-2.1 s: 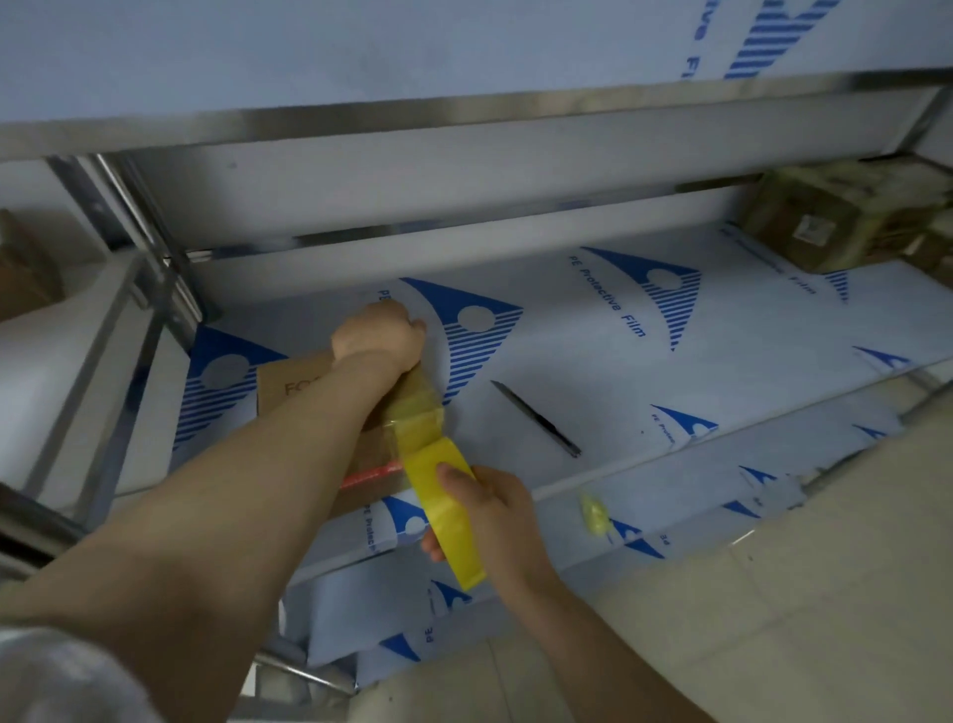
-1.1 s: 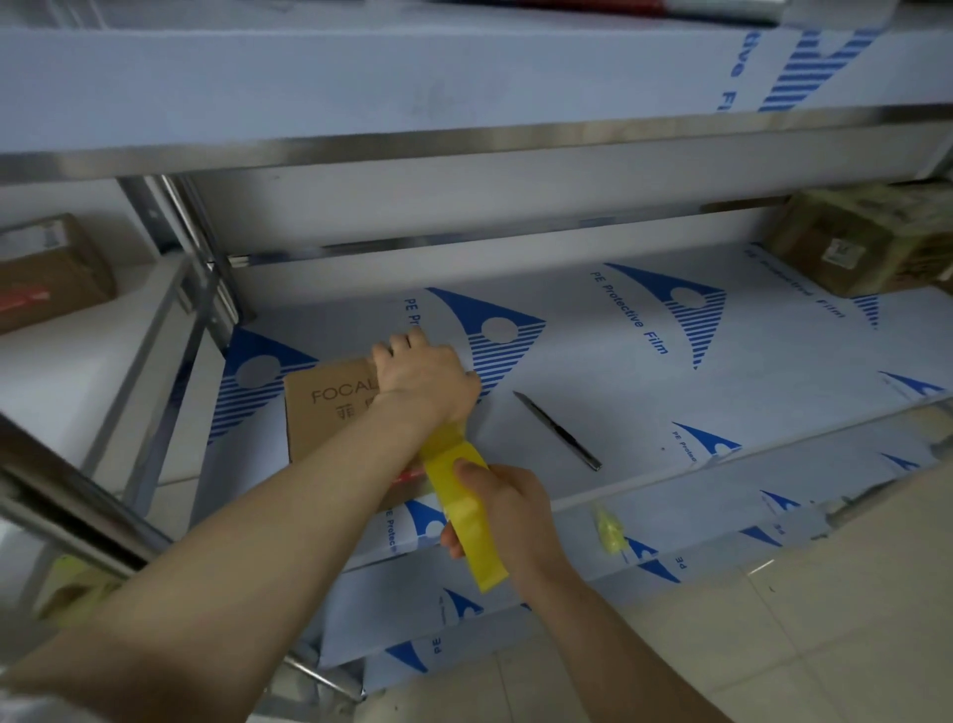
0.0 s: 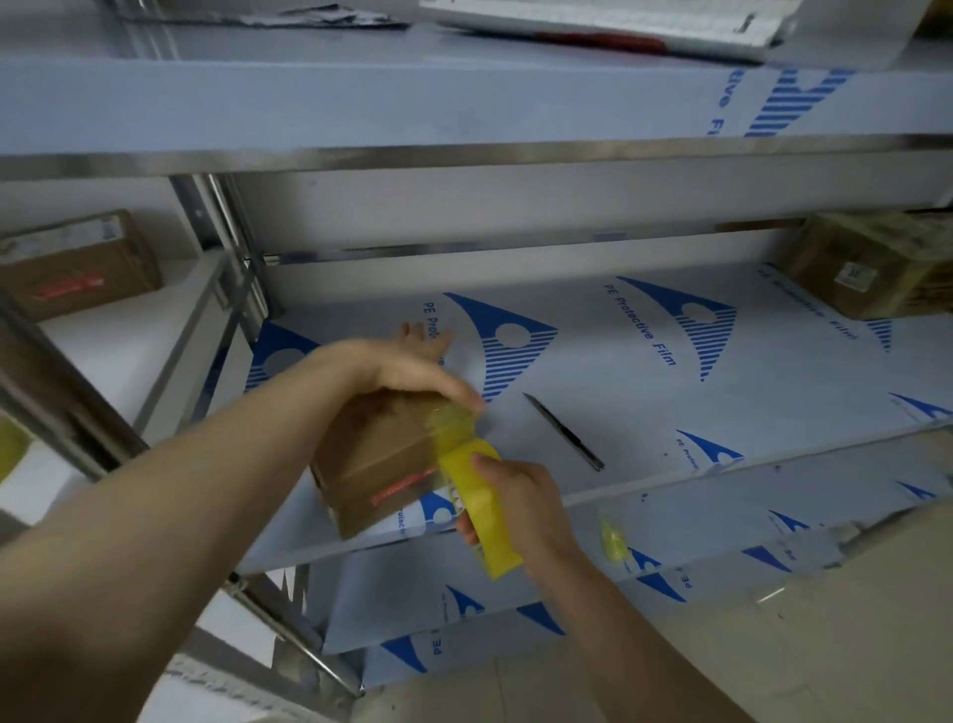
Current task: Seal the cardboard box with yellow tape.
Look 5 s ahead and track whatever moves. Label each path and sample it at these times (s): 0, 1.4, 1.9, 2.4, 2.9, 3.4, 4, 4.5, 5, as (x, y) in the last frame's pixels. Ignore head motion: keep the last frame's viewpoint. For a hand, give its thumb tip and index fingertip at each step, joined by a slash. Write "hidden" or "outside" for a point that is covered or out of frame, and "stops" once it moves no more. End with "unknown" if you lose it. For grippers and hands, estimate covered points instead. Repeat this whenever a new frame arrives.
small cardboard box with white label and red stickers: (387, 447) (394, 448) (403, 444) (384, 425) (383, 416) (393, 434) (391, 445) (392, 424) (387, 417)
yellow tape roll: (479, 507) (489, 419) (502, 547) (488, 530) (481, 532) (485, 529) (482, 535) (469, 537) (457, 534)
left hand: (486, 403)/(449, 327) (460, 446)/(413, 336) (439, 451)/(433, 354) (465, 371)/(457, 350) (503, 409)/(468, 336) (466, 321)/(441, 349) (432, 467)/(436, 353) (439, 437)/(454, 372) (455, 448)/(450, 374)
right hand: (468, 458)/(461, 493) (472, 342)/(479, 382) (491, 484)/(500, 544) (470, 474)/(476, 528) (471, 476)/(483, 533) (470, 475)/(481, 531) (465, 479)/(464, 522) (443, 496)/(445, 510) (435, 461)/(445, 500)

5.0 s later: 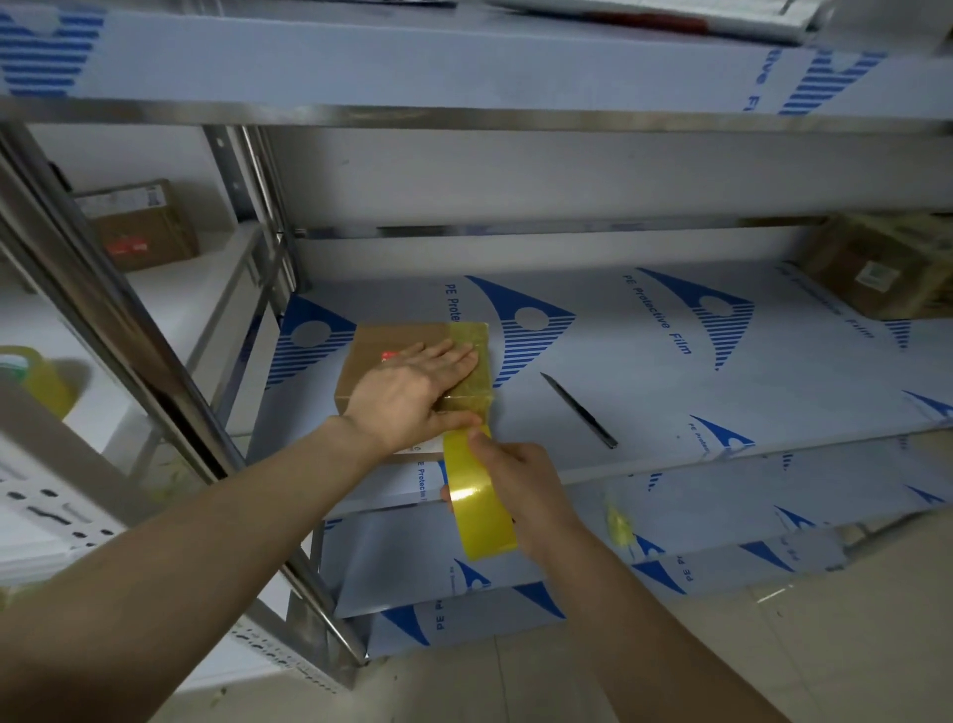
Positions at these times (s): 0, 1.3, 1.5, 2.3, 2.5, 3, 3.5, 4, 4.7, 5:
small cardboard box with white label and red stickers: (414, 385) (408, 366) stops
yellow tape roll: (478, 495) (451, 462) (447, 468) (463, 510) (464, 508) (461, 499) (459, 493) (451, 516) (423, 523) (418, 524)
slim dark utility knife: (579, 410) hidden hidden (577, 411) (582, 396) (504, 402) (558, 414) hidden hidden hidden
left hand: (479, 416)/(477, 346) (470, 394)/(467, 394) (465, 399)/(444, 398) (468, 432)/(460, 431) (465, 434)/(460, 434) (462, 428)/(453, 428) (459, 419)/(444, 423) (464, 431)/(444, 431) (441, 439)/(437, 433) (439, 440)/(431, 433)
right hand: (461, 424)/(466, 465) (456, 383)/(436, 352) (465, 369)/(436, 345) (599, 421)/(594, 425) (598, 414)/(583, 410) (549, 396)/(525, 396) (566, 411)/(566, 390) (429, 367)/(413, 332) (427, 383)/(415, 335) (428, 386)/(419, 335)

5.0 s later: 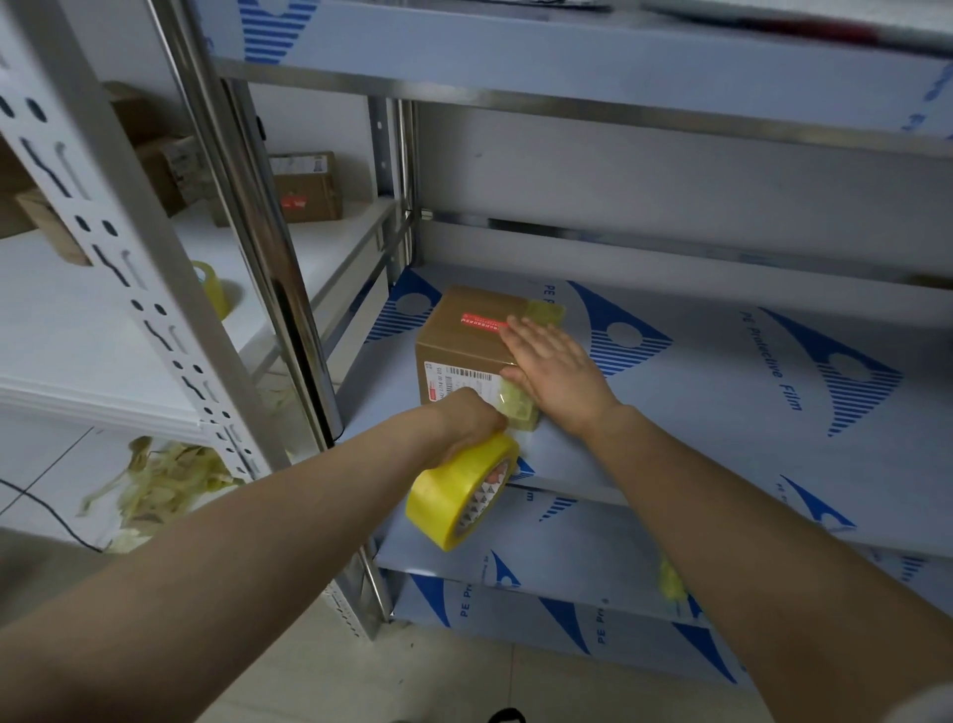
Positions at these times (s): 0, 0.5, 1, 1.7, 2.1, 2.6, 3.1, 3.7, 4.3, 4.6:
small cardboard box with white label and red stickers: (482, 353) (482, 353) (482, 353) (482, 353) (482, 353) (482, 353) (482, 353) (482, 353) (482, 353) (509, 341)
yellow tape roll: (463, 490) (461, 521) (476, 495) (476, 479) (498, 472) (559, 475) (587, 468) (607, 464) (644, 372) (661, 371)
left hand: (500, 419)/(495, 413) (496, 443)/(486, 450) (507, 417)/(503, 400) (505, 406)/(505, 388) (524, 407)/(526, 410) (581, 415)/(586, 416) (596, 392)/(608, 410) (632, 396)/(635, 401) (637, 303)/(617, 272) (485, 288)/(477, 272)
right hand: (502, 368)/(506, 320) (502, 359)/(507, 305) (503, 376)/(505, 308) (526, 389)/(505, 310) (542, 391)/(567, 373) (599, 402)/(593, 384) (619, 409)/(619, 383) (635, 395)/(632, 397) (618, 409)/(632, 385) (645, 400)/(648, 367)

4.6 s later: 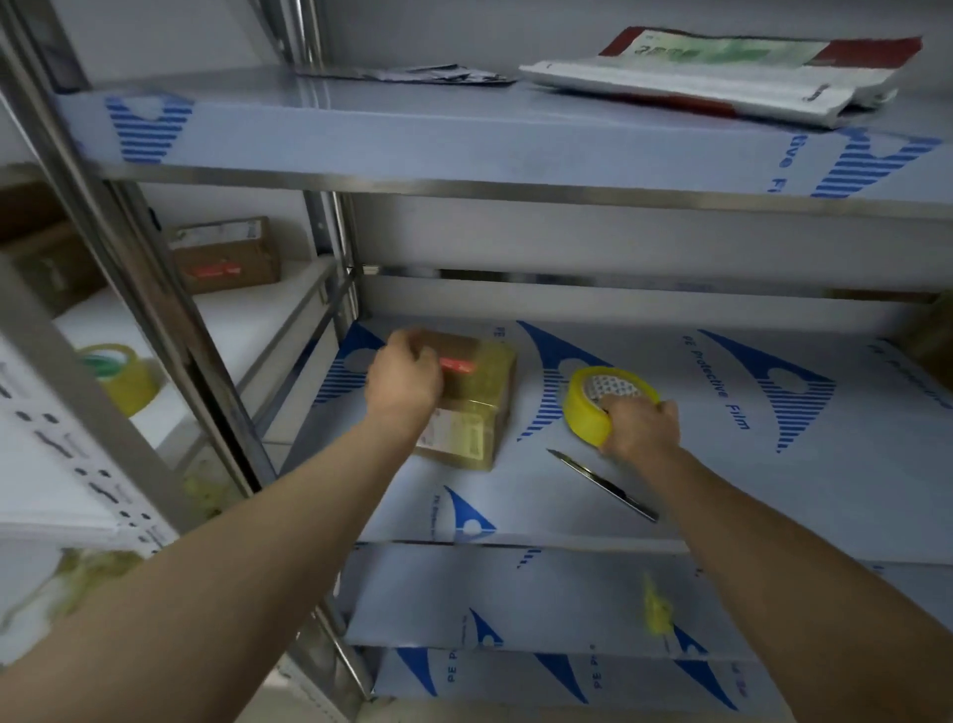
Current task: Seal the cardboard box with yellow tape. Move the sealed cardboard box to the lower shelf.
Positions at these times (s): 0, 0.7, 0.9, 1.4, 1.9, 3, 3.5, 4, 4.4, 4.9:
small cardboard box with white label and red stickers: (454, 397) (462, 364) (524, 336) (856, 434) outside outside outside outside stops
left hand: (423, 347)/(416, 330) (367, 325)/(395, 342) (442, 287)/(463, 303) (776, 387)/(777, 372) outside outside outside outside (942, 518)/(881, 465) (691, 515)/(645, 501)
right hand: (599, 439)/(599, 404) (502, 353)/(493, 375) (582, 328)/(563, 351) outside/(922, 479) outside outside outside outside outside/(918, 489) (726, 476)/(693, 455)

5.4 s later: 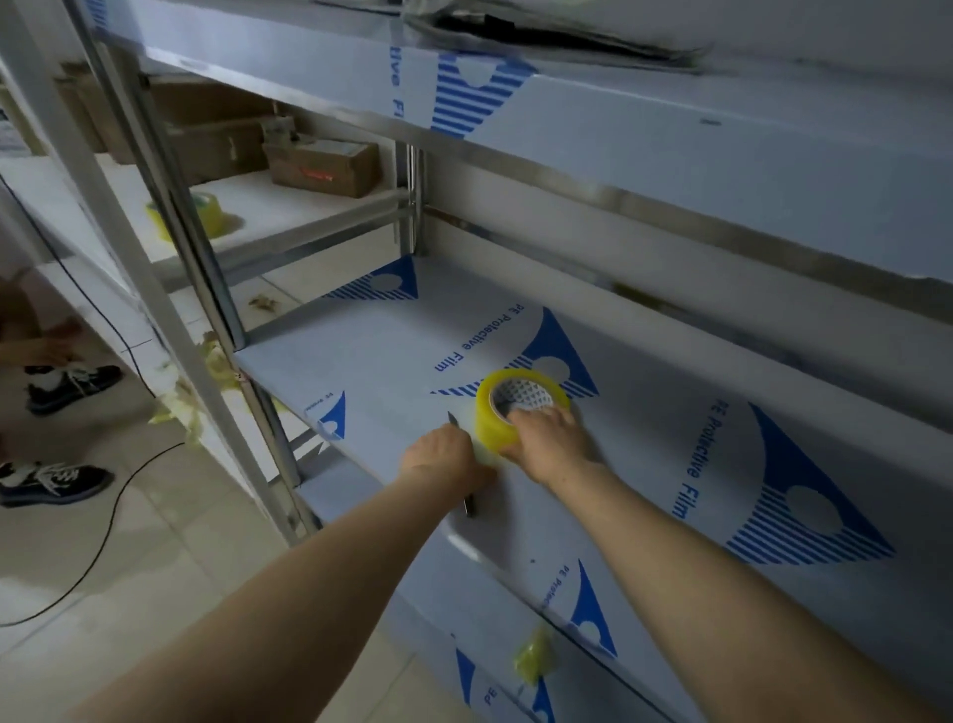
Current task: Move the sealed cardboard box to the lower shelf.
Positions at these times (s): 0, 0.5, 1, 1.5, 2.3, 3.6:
yellow tape roll: (523, 411) (589, 456) (614, 528) (683, 576) outside outside
slim dark utility knife: (462, 465) (487, 450) (518, 483) (591, 511) outside outside
left hand: (490, 464)/(454, 443) (476, 444)/(467, 453) (529, 477)/(549, 477) (592, 512)/(605, 519) outside outside
right hand: (499, 445)/(513, 421) (550, 464)/(578, 453) (582, 517)/(610, 522) (650, 567)/(682, 571) outside outside

